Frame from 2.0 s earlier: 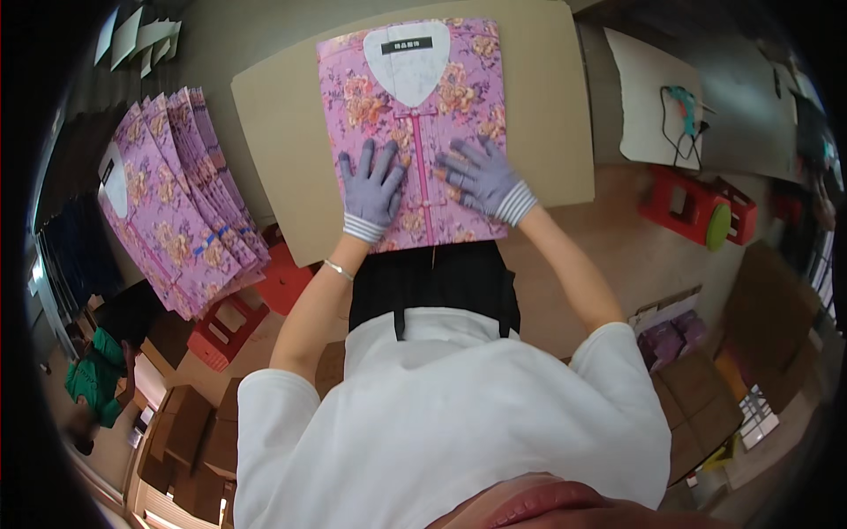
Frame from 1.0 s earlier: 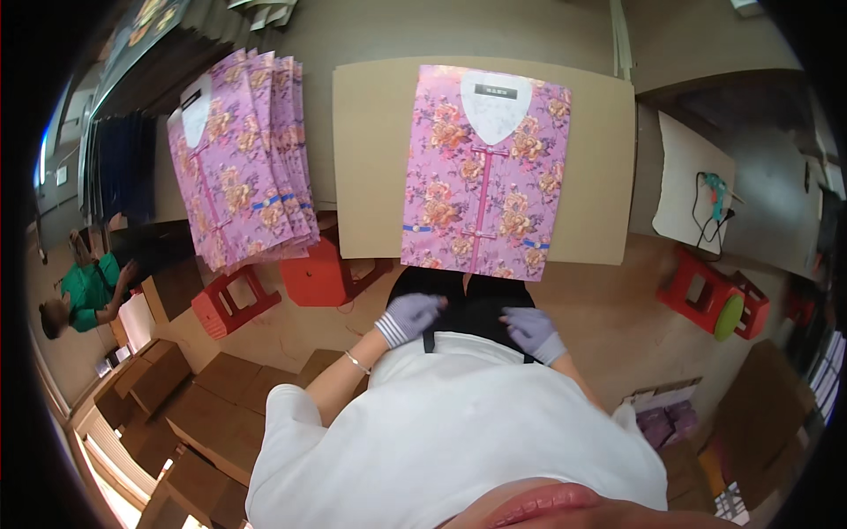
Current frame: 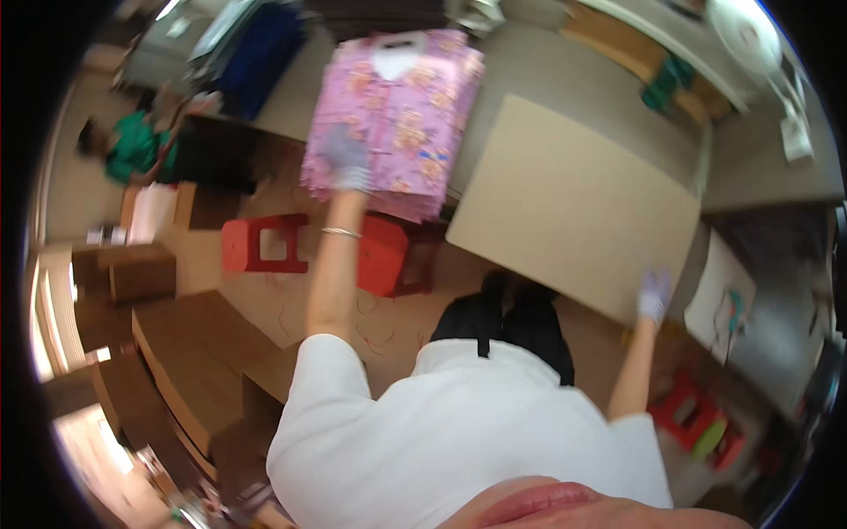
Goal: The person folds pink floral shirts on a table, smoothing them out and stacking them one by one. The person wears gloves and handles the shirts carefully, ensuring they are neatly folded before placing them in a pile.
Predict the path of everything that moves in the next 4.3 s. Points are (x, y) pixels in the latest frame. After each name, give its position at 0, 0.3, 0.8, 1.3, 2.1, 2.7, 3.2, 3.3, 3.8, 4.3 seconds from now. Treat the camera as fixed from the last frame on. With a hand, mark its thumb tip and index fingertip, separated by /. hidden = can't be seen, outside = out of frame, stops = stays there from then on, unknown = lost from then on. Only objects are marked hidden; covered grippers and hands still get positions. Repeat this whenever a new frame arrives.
pink floral paper shirt: (573, 209) (572, 211) (634, 193) (605, 217) (584, 228) (573, 220) (568, 232) stops
left hand: (362, 138)/(357, 128) (541, 265)/(535, 238) (497, 179)/(474, 163) (536, 186)/(537, 157) (567, 200)/(569, 171) (495, 165)/(492, 146) (581, 193)/(582, 159) (572, 207)/(578, 175) (547, 236)/(560, 205) (546, 237)/(561, 205)
right hand: (648, 271)/(662, 265) (661, 279)/(677, 284) (720, 316)/(724, 305) (686, 263)/(691, 245) (640, 220)/(652, 205) (716, 293)/(712, 279) (565, 234)/(570, 227) stops

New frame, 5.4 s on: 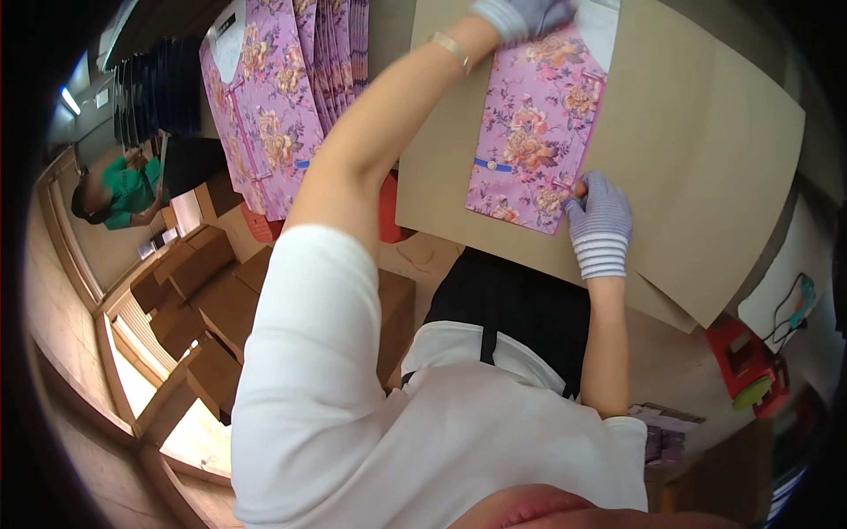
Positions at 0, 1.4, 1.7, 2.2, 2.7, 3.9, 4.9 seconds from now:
pink floral paper shirt: (589, 132) (582, 145) (575, 146) (615, 117) (605, 110) (584, 148) (583, 144)
left hand: (573, 10)/outside (450, 12)/(476, 14) (461, 49)/(477, 37) (542, 130)/(546, 96) (556, 133)/(556, 96) (535, 136)/(544, 99) (549, 158)/(562, 122)
right hand: (568, 200)/(582, 191) (579, 236)/(586, 229) (575, 231)/(582, 227) (781, 219)/(783, 206) (787, 189)/(775, 159) (607, 129)/(647, 101) (596, 119)/(625, 94)

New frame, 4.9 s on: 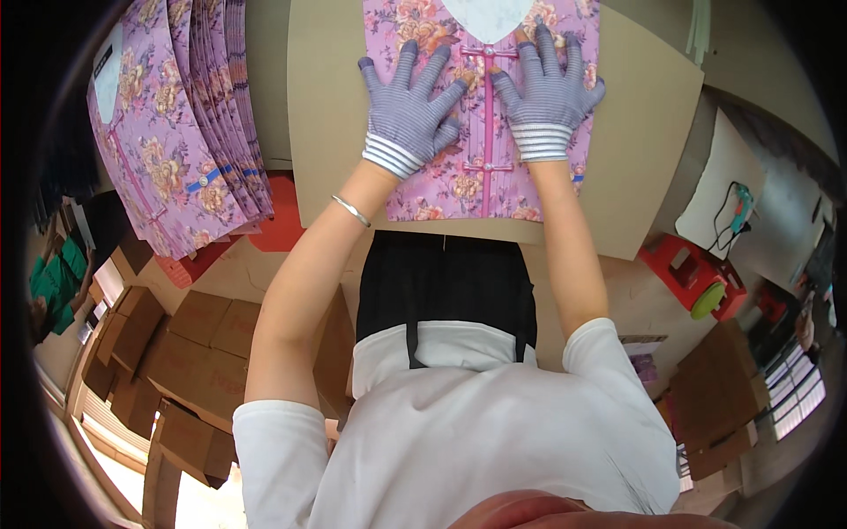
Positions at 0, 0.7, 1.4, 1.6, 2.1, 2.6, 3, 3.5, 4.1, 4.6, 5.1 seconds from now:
pink floral paper shirt: (486, 99) (491, 95) (490, 95) (482, 101) (474, 104) (476, 113) (471, 119) (472, 122) (468, 89) (167, 131) (181, 94)
left hand: (451, 120)/(461, 81) (449, 114)/(465, 76) (458, 124)/(487, 89) (451, 124)/(480, 87) (443, 125)/(475, 94) (439, 133)/(473, 105) (444, 98)/(476, 55) (448, 182)/(469, 140) (405, 185)/(401, 176) (178, 209)/(162, 198) (172, 179)/(154, 179)
right hand: (497, 72)/(526, 42) (499, 53)/(526, 23) (504, 61)/(532, 27) (511, 133)/(513, 93) outside (499, 240)/(501, 206) (526, 128)/(501, 86) (491, 187)/(472, 159) (543, 219)/(559, 199) unknown

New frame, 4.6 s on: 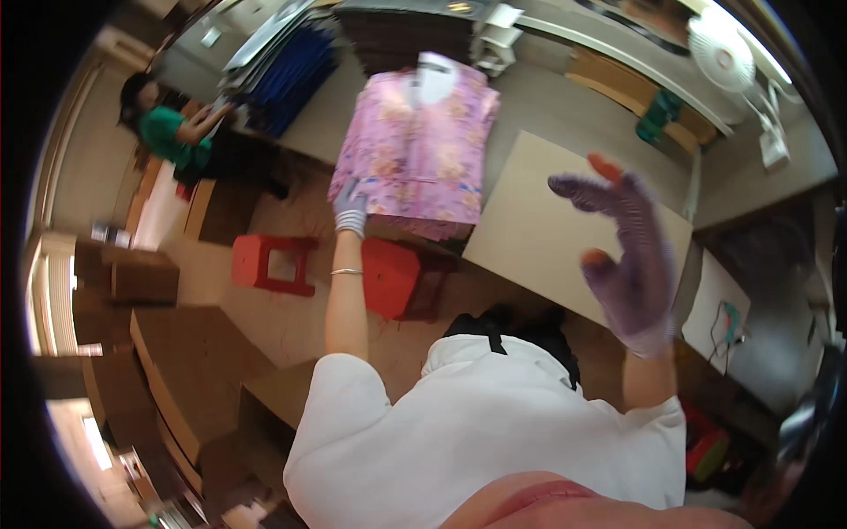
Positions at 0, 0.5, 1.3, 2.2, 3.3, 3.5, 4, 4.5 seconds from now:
pink floral paper shirt: (549, 231) (549, 231) (549, 231) (664, 256) (693, 220) (665, 209) (639, 206) (621, 217)
left hand: (364, 194)/(356, 179) (359, 179)/(347, 168) (340, 164)/(334, 156) (532, 278)/(545, 254) (533, 175)/(532, 164) (591, 239)/(593, 215) (550, 193)/(544, 178) (587, 233)/(580, 196)
right hand: (569, 262)/(601, 165) (551, 408)/(549, 350) (654, 302)/(662, 303) (654, 286)/(665, 292) (667, 300)/(679, 280) (629, 263)/(640, 246) (680, 274)/(677, 263) (649, 257)/(662, 243)

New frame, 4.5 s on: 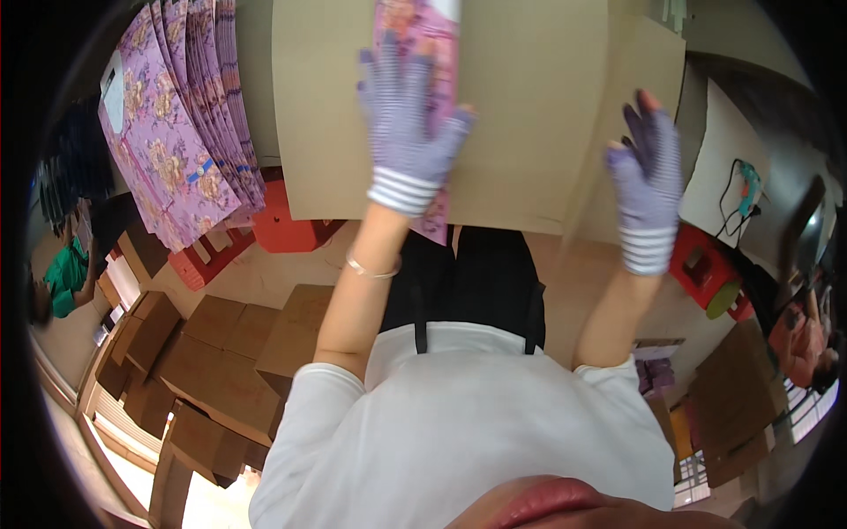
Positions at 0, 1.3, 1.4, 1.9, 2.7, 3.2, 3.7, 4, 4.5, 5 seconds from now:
pink floral paper shirt: (496, 106) (482, 147) (483, 149) (483, 145) (499, 57) (493, 60) (489, 74) (503, 86) (495, 94) (495, 92)
left hand: (463, 103)/(418, 41) (452, 149)/(455, 85) (451, 149)/(454, 85) (451, 148)/(455, 86) (464, 118)/(488, 71) (460, 64)/(474, 15) (445, 90)/(456, 50) (450, 79)/(459, 34) (445, 80)/(453, 35) (453, 104)/(481, 71)
right hand: (611, 135)/(640, 95) (501, 133)/(510, 121) (502, 133)/(510, 122) (501, 140)/(516, 120) (479, 186)/(506, 149) (481, 185)/(501, 149) (502, 171)/(525, 141) (719, 160)/(715, 152) (522, 89)/(558, 57) (517, 89)/(546, 52)

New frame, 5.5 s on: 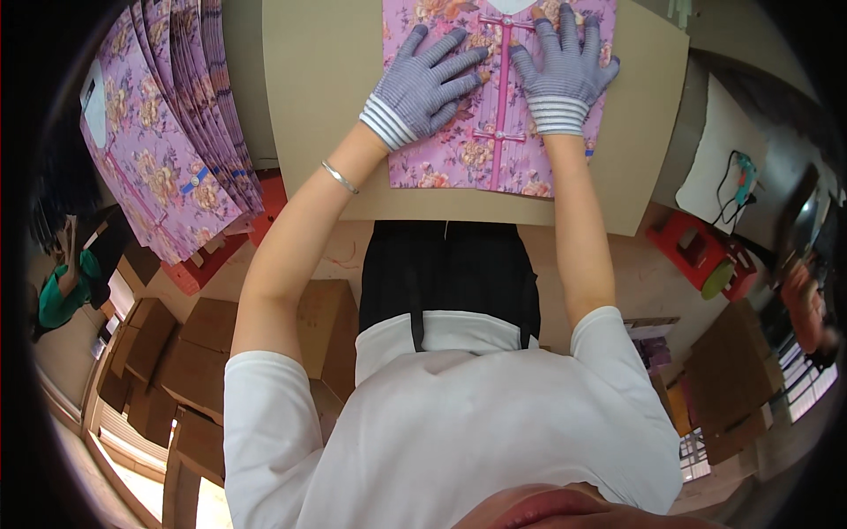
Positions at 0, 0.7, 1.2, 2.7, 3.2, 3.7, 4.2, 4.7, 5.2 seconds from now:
pink floral paper shirt: (503, 69) (500, 63) (499, 60) (479, 104) (481, 102) (488, 100) (482, 104) (476, 101) (478, 122)
left hand: (450, 102)/(478, 76) (450, 104)/(483, 75) (454, 105)/(492, 73) (432, 132)/(473, 108) (432, 162)/(469, 134) (431, 163)/(471, 134) (434, 152)/(466, 125) (447, 93)/(483, 66) (449, 79)/(483, 56)
right hand: (521, 53)/(547, 26) (513, 50)/(538, 27) (511, 51)/(536, 25) (496, 233)/(506, 191) (534, 37)/outside outside (480, 197)/(476, 160) (617, 6)/(601, 6) (592, 128)/(577, 124)

